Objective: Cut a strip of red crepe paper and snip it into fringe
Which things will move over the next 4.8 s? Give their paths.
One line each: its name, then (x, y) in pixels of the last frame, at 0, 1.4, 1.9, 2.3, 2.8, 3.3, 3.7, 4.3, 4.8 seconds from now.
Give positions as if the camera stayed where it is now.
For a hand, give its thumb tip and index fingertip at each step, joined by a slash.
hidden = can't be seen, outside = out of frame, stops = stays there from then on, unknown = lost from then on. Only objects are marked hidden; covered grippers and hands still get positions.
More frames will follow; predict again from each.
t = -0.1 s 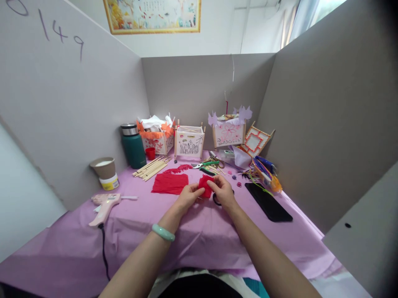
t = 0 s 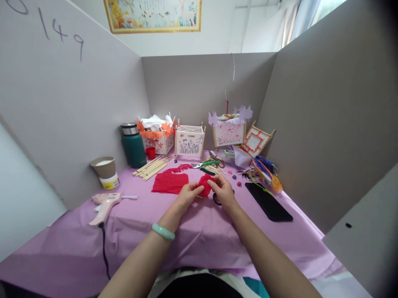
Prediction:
small red crepe paper piece: (205, 185) (208, 185) (208, 185) (207, 186) (207, 185) (206, 184) (197, 177) stops
left hand: (206, 187)/(206, 189) (205, 186)/(202, 190) (205, 185)/(202, 177) (207, 188)/(209, 183) (209, 191)/(209, 190) (209, 193)/(210, 190) (203, 186)/(202, 179) stops

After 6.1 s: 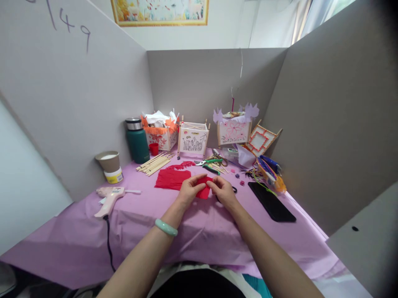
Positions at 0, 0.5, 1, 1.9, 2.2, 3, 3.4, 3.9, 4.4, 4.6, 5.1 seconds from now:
left hand: (208, 184)/(206, 174) (208, 182)/(206, 184) (209, 182)/(206, 186) (206, 186)/(205, 188) (198, 173)/(204, 177) (205, 181)/(202, 183) (204, 182)/(200, 177) (204, 186)/(203, 181) (203, 186)/(204, 183) stops

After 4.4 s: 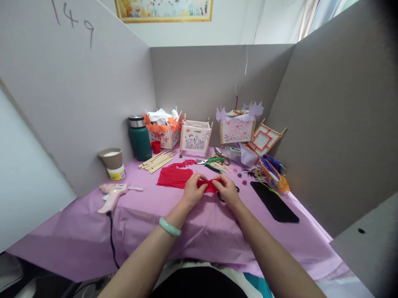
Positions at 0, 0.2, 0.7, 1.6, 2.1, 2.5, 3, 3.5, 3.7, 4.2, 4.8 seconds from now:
left hand: (206, 185)/(207, 182) (206, 185)/(206, 183) (205, 185)/(205, 182) (210, 187)/(208, 186) (209, 186)/(208, 187) (208, 183)/(203, 184) (205, 183)/(203, 176) (205, 182)/(203, 178) (206, 181)/(203, 179) (203, 175)/(201, 178) (206, 176)/(204, 181)

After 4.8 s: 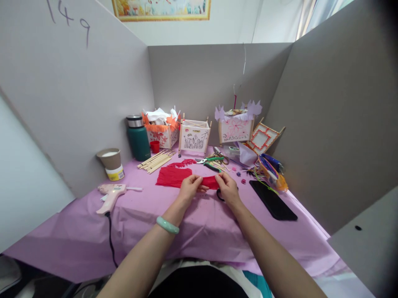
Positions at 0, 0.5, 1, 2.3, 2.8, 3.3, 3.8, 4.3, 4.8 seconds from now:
small red crepe paper piece: (210, 182) (210, 180) (207, 183) (211, 185) (209, 186) (210, 185) (212, 180) (208, 185) (216, 197)
left hand: (205, 176)/(202, 181) (205, 175)/(201, 180) (211, 185)/(207, 173) (211, 182)/(210, 185) (210, 181)/(209, 184) (207, 181)/(206, 183) (207, 181)/(208, 179) (202, 174)/(206, 179) (214, 189)/(215, 187)
right hand: (216, 175)/(217, 180) (213, 176)/(214, 179) (210, 182)/(208, 184) (214, 177)/(213, 182) (211, 179)/(211, 182) (214, 177)/(215, 180) (218, 174)/(218, 177) (216, 176)/(216, 178) (212, 183)/(209, 182)

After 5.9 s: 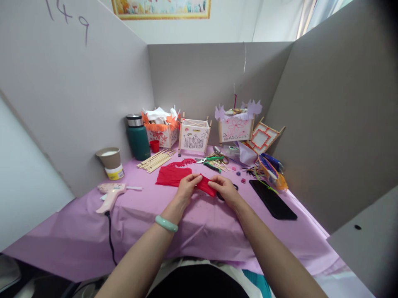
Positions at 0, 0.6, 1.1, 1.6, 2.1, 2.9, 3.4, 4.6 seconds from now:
black-handled scissors: (226, 190) (224, 187) (224, 186) (217, 188) (218, 188) (218, 191) stops
right hand: (207, 183)/(210, 184) (223, 184)/(226, 183) (226, 190)/(226, 187) (216, 193)/(214, 185) (218, 196)/(215, 185) (218, 197)/(213, 187) stops

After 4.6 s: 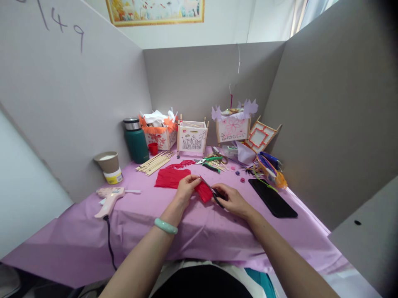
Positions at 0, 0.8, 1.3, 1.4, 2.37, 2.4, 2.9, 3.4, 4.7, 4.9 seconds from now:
small red crepe paper piece: (203, 191) (204, 191) (204, 191) (204, 191) (204, 191) (204, 191) (205, 189) (210, 186) (208, 191) (209, 192)
black-handled scissors: (213, 191) (213, 191) (213, 190) (213, 190) (214, 191) (214, 188) (221, 189) hidden (234, 188) (234, 188)
left hand: (204, 180)/(200, 180) (204, 181)/(201, 181) (204, 180)/(201, 180) (204, 181)/(201, 180) (204, 180)/(201, 180) (204, 180)/(201, 180) (204, 179)/(201, 179) (205, 181)/(201, 179) (212, 186)/(212, 187) (213, 187)/(212, 189)
right hand: (215, 198)/(210, 190) (216, 199)/(211, 189) (216, 198)/(211, 189) (217, 198)/(211, 189) (217, 196)/(212, 189) (218, 194)/(213, 186) (219, 185)/(218, 186) (216, 187)/(220, 189) (209, 183)/(210, 179) (210, 183)/(212, 183)

